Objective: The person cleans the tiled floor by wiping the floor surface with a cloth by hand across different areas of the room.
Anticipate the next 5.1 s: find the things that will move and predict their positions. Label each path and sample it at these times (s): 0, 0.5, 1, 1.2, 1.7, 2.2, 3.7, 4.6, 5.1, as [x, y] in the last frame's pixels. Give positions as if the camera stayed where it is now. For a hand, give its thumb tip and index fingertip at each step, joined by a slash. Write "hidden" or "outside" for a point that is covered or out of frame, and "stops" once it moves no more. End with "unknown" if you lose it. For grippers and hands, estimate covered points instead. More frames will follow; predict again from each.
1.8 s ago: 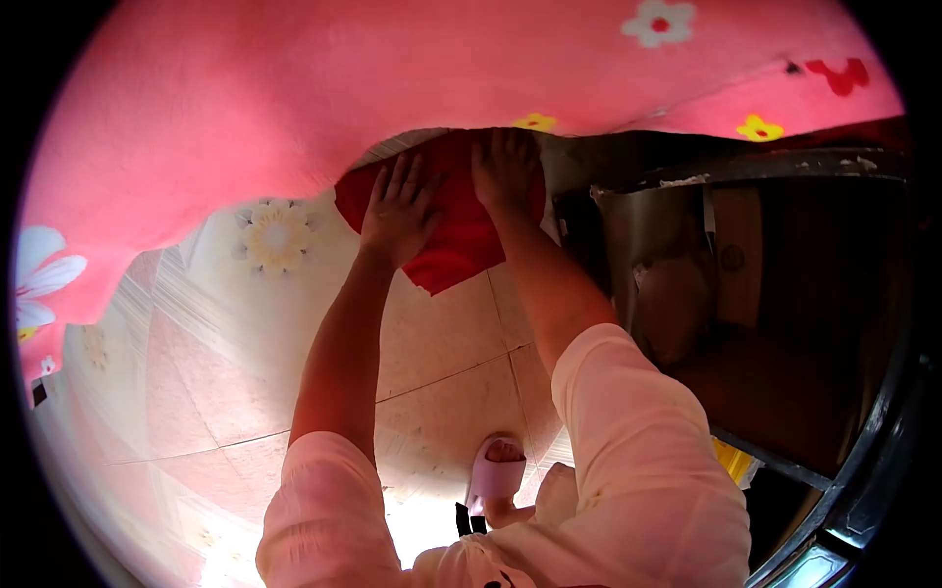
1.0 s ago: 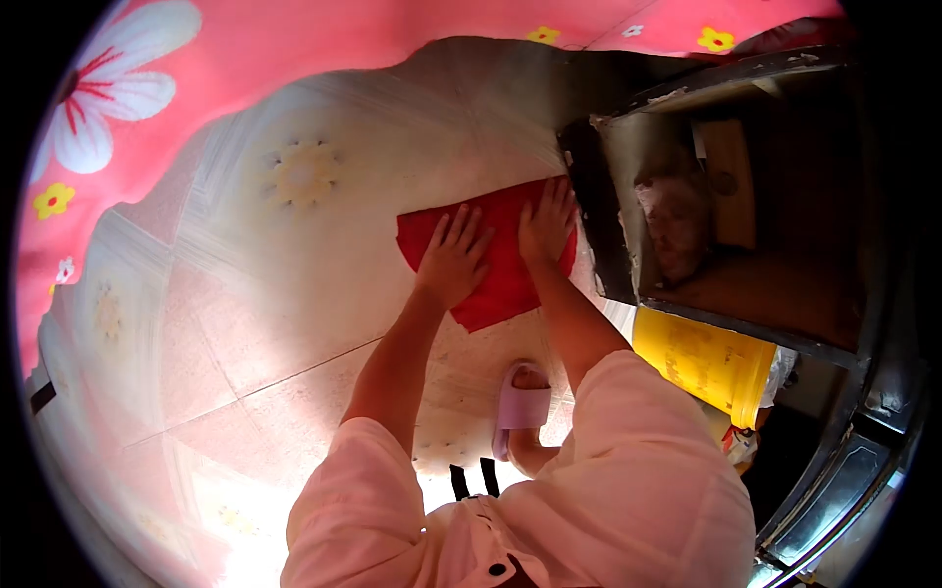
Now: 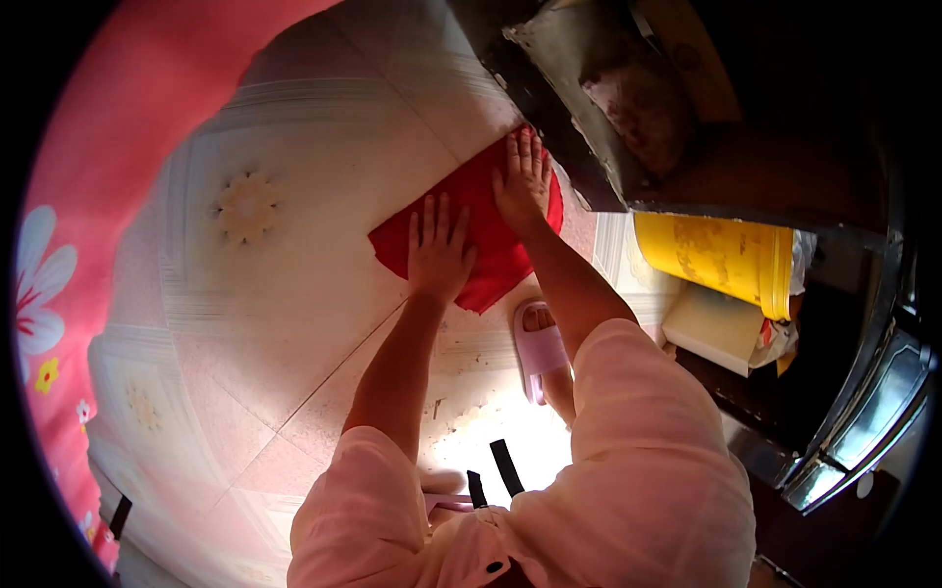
red cloth: [478, 228] [492, 282] [492, 321] [486, 313] [523, 296] [571, 284] [622, 319] [631, 314] [617, 363]
left hand: [474, 246]/[465, 205] [483, 301]/[486, 265] [482, 332]/[488, 297] [480, 331]/[482, 294] [509, 314]/[499, 282] [563, 300]/[561, 269] [619, 331]/[631, 305] [634, 323]/[647, 298] [611, 368]/[625, 344]

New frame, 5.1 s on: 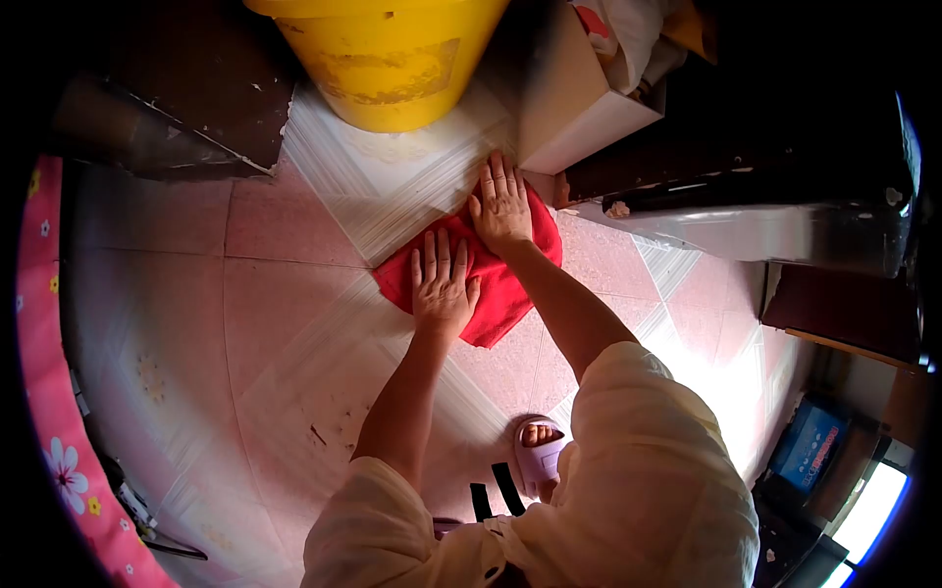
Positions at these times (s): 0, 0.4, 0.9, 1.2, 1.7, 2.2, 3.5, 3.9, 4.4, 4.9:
red cloth: [478, 265] [490, 281] [485, 306] [467, 359] [423, 399] [487, 365] [322, 329] [390, 450] [379, 409] [298, 330]
left hand: [477, 276]/[461, 237] [488, 292]/[476, 252] [477, 319]/[479, 279] [451, 375]/[456, 339] [408, 406]/[387, 379] [481, 357]/[451, 326] [304, 290]/[265, 271] [360, 431]/[319, 433] [368, 383]/[325, 362] [293, 286]/[259, 262]
right hand: [471, 196]/[488, 159] [499, 216]/[516, 181] unknown

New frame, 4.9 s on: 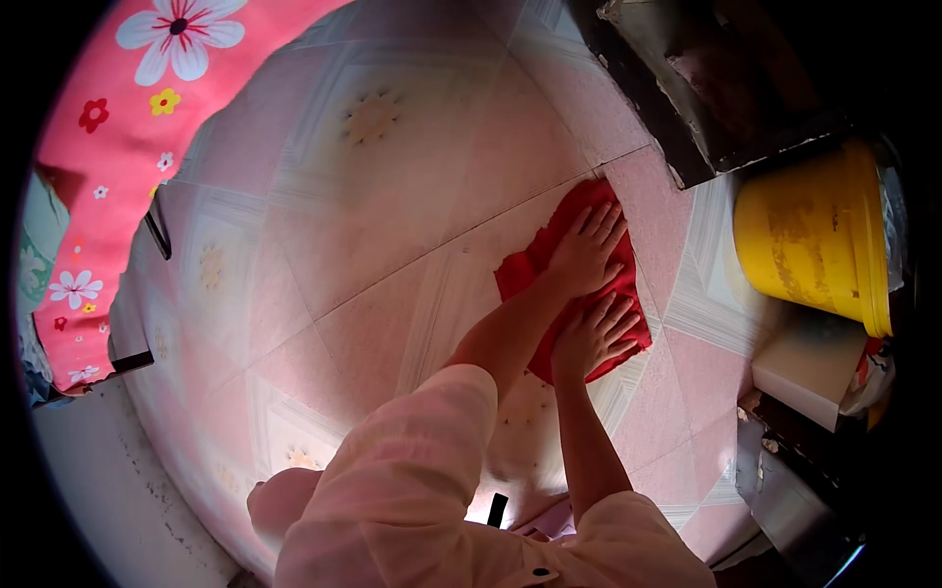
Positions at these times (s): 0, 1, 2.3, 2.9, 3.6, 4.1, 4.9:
red cloth: [578, 287] [418, 281] [415, 383] [395, 404] [334, 506] [401, 585] [401, 546]
right hand: [581, 307]/[614, 293] [437, 291]/[435, 254] [432, 377]/[408, 354] [414, 405]/[409, 380] [347, 511]/[335, 496] [407, 586]/[388, 582] [393, 536]/[390, 531]

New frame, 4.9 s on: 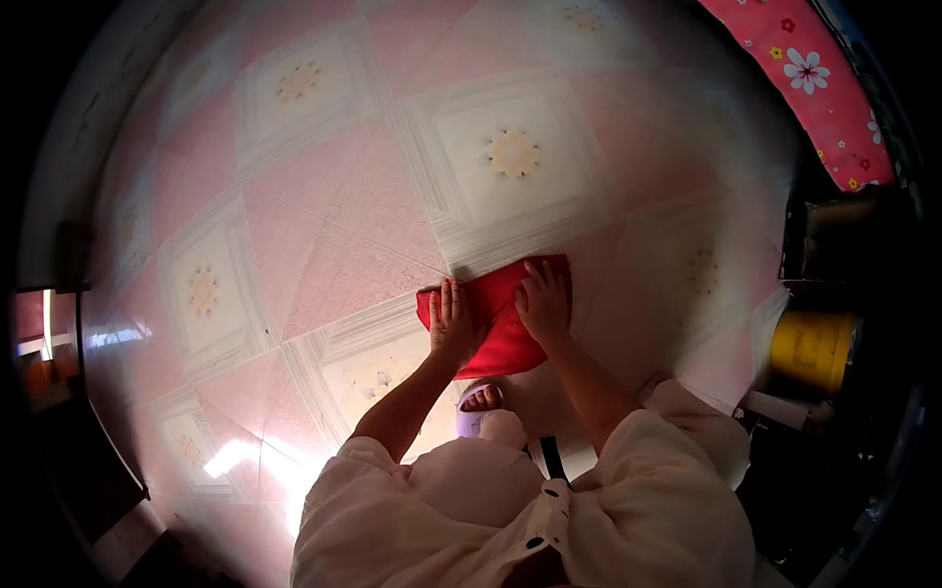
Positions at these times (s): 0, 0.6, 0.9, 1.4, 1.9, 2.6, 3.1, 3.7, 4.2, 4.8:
red cloth: [497, 315] [539, 316] [561, 308] [552, 302] [573, 279] [655, 255] [644, 315] [606, 383] [654, 269] [714, 283]
left hand: [485, 325]/[458, 288] [521, 330]/[534, 306] [538, 335]/[544, 306] [532, 332]/[521, 298] [554, 314]/[541, 281] [632, 266]/[637, 235] [617, 317]/[632, 291] [566, 400]/[580, 373] [637, 290]/[639, 257] [702, 272]/[715, 253]
right hand: [519, 293]/[524, 285] [545, 281]/[569, 259] [544, 281]/[559, 252] [525, 278]/[536, 239] [545, 257]/[554, 221] [650, 215]/[667, 200] [653, 283]/[674, 273] [601, 348]/[621, 327] [640, 226]/[650, 206] [724, 247]/[737, 241]

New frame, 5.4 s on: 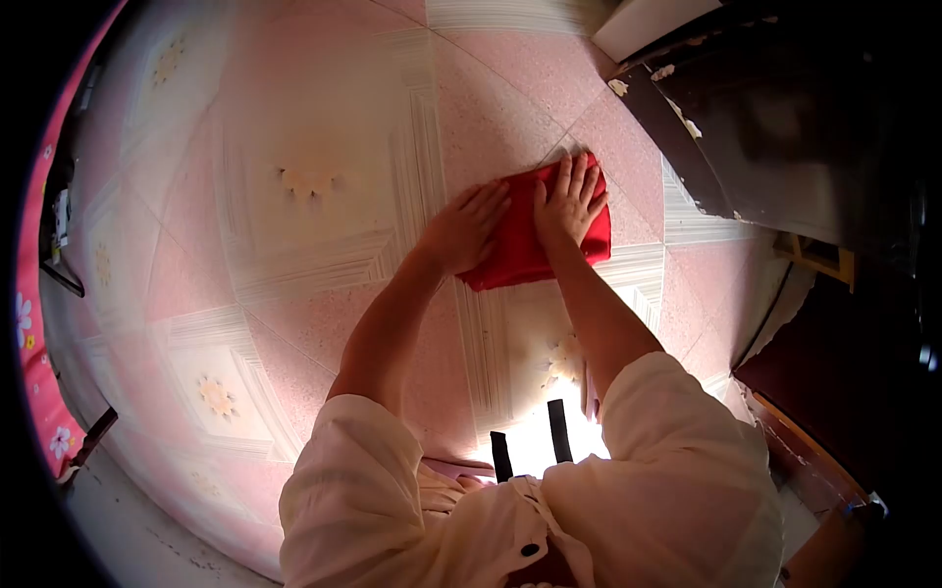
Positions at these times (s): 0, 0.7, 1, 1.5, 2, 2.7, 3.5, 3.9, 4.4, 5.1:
red cloth: [530, 225] [492, 391] [443, 374] [332, 293] [362, 226] [519, 391] [475, 349] [476, 346] [440, 303] [298, 282]
left hand: [494, 238]/[504, 196] [472, 414]/[464, 384] [449, 408]/[421, 383] [366, 319]/[322, 322] [363, 268]/[330, 242] [496, 413]/[503, 387] [445, 352]/[461, 322] [467, 341]/[462, 310] [445, 291]/[455, 259] [284, 274]/[273, 246]
right hand: [536, 181]/[568, 154] [471, 359]/[468, 332] [387, 375]/[364, 354] [276, 314]/[252, 293] [311, 195]/[305, 157] [506, 348]/[521, 317] [520, 324]/[538, 294] [504, 339]/[495, 309] [463, 323]/[475, 288] [319, 288]/[305, 252]

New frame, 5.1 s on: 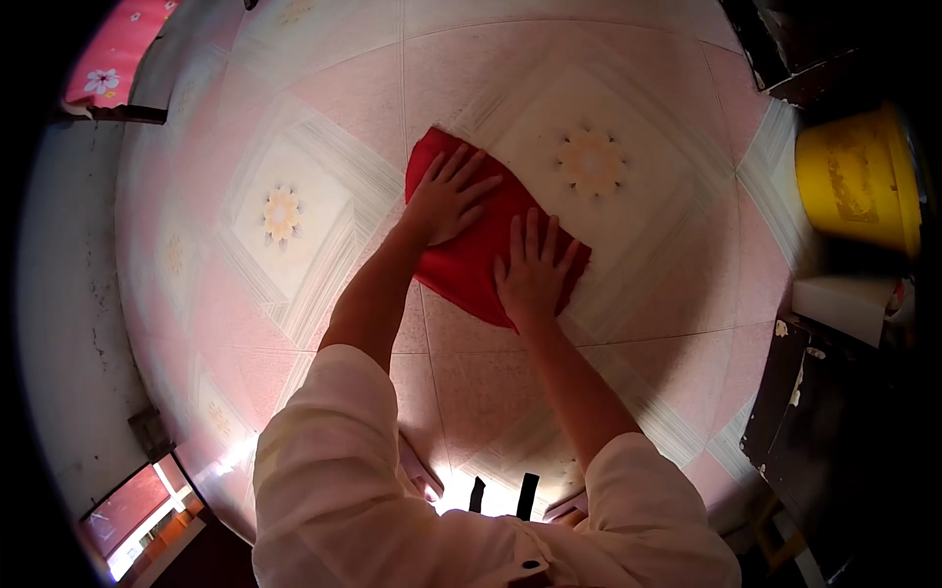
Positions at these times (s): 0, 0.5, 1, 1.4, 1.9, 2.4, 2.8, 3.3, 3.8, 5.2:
red cloth: [490, 229] [467, 398] [469, 399] [460, 400] [467, 422] [476, 459] [480, 452] [488, 452] [544, 415] [708, 378]
left hand: [484, 211]/[500, 181] [453, 391]/[438, 364] [454, 390]/[436, 361] unknown
right hand: [501, 254]/[525, 218] [487, 410]/[472, 379] [485, 410]/[473, 378] [484, 409]/[472, 378] [492, 421]/[476, 396] [513, 453]/[518, 434] [520, 446]/[538, 430] [510, 428]/[541, 415] [516, 370]/[535, 338] [721, 340]/[747, 320]

